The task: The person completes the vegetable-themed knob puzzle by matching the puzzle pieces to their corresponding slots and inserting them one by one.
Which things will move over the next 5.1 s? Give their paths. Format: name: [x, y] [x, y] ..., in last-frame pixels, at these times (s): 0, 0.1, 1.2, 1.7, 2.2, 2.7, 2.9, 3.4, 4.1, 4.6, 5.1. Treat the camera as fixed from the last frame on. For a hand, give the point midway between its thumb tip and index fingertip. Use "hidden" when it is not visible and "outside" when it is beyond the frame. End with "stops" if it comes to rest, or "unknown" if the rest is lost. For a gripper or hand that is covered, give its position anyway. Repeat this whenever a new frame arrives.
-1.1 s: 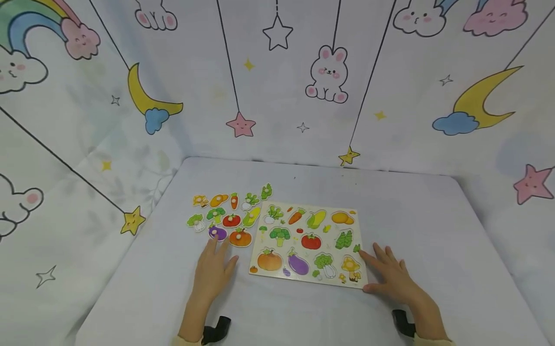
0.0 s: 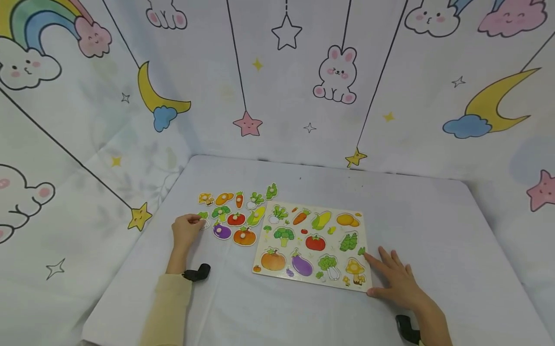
green and white cabbage puzzle piece: [202, 219] [202, 219] [259, 232] [307, 252] [331, 265] stops
left hand: [203, 220] [203, 220] [260, 233] [308, 254] [333, 267] [334, 269] [333, 269] [333, 270] [243, 229] [218, 229] [220, 230]

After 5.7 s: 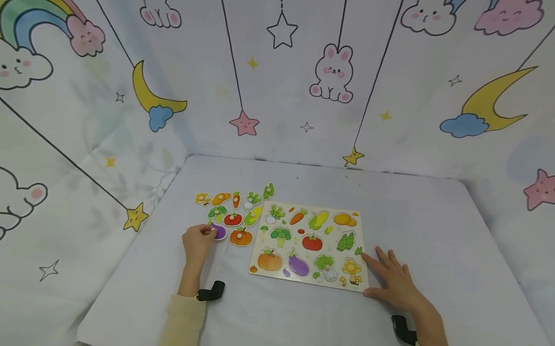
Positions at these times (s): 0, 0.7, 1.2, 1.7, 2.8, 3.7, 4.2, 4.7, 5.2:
purple eggplant puzzle piece: [218, 232] [273, 249] [300, 265] stops
left hand: [215, 230] [273, 248] [300, 264] [301, 265] [299, 265] [290, 256] [239, 234] [242, 236] [242, 236]

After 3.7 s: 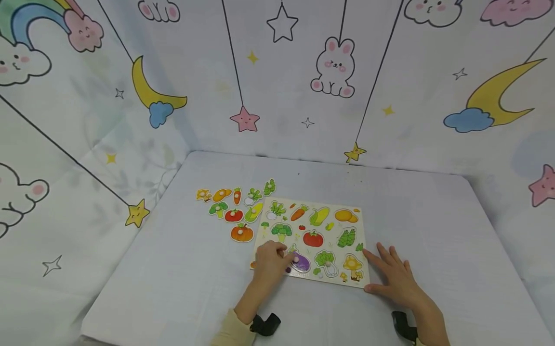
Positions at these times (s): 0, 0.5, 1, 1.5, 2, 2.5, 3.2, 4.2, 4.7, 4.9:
orange pumpkin puzzle piece: [242, 233] [242, 233] [242, 233] [243, 234] [244, 236] [269, 257] stops
left hand: [290, 252] [239, 230] [242, 233] [243, 233] [243, 236] [269, 255] [270, 256] [270, 254] [227, 219] [219, 212]

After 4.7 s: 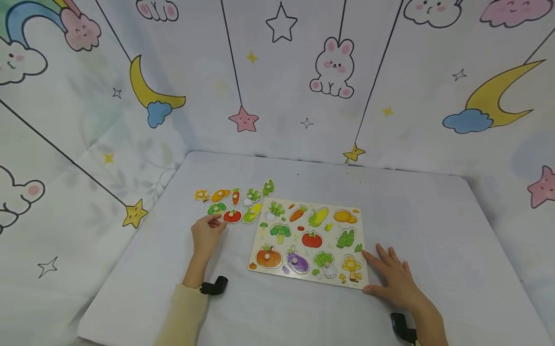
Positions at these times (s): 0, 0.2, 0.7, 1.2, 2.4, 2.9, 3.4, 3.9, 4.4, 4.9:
green broccoli puzzle piece: [217, 210] [217, 210] [217, 210] [215, 211] [280, 229] stops
left hand: [226, 220] [217, 213] [217, 209] [214, 209] [281, 228] [282, 232] [282, 234] [282, 233] [282, 232] [248, 214]

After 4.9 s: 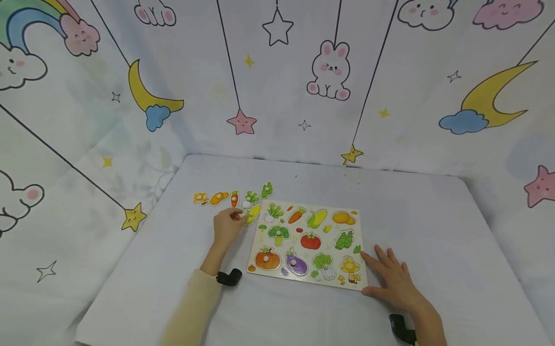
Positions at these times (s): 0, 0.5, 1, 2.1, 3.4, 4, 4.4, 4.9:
red tomato puzzle piece: [231, 219] [232, 219] [232, 219] [302, 235] [312, 241] stops
left hand: [247, 216] [232, 217] [232, 217] [302, 234] [312, 241] [267, 212] [251, 214] [253, 215]

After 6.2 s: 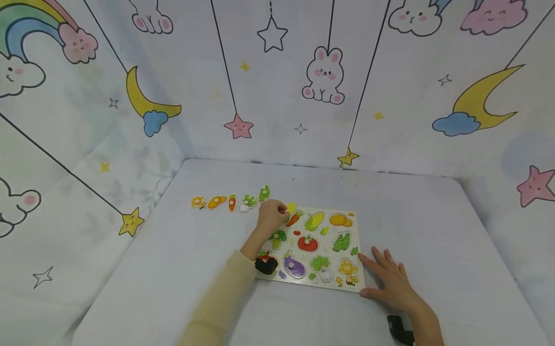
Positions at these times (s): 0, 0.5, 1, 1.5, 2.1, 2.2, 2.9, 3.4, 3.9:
yellow corn puzzle piece: [288, 211] [313, 216] stops
left hand: [288, 212] [312, 218] [315, 222] [316, 222] [314, 224] [310, 219] [200, 189] [197, 200] [198, 200]

